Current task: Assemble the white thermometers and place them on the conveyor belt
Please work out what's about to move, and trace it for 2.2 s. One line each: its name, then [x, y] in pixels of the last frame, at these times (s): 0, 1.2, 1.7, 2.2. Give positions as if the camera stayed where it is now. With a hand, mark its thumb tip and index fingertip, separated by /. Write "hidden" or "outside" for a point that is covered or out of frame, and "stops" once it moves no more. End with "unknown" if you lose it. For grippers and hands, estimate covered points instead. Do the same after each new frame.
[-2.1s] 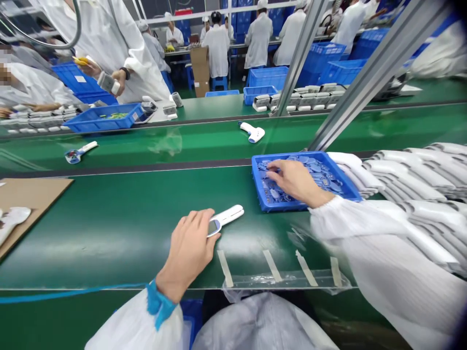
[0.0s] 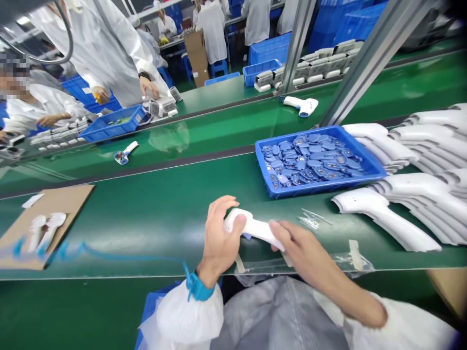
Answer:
white thermometer body with blue trigger: [252, 227] [198, 119] stops
open white thermometer body with electronics: [125, 153] [125, 153] [139, 107] [268, 218]
left hand: [241, 210]/[242, 219] [171, 150]/[165, 150] [148, 150]/[145, 151] [259, 230]/[253, 220]

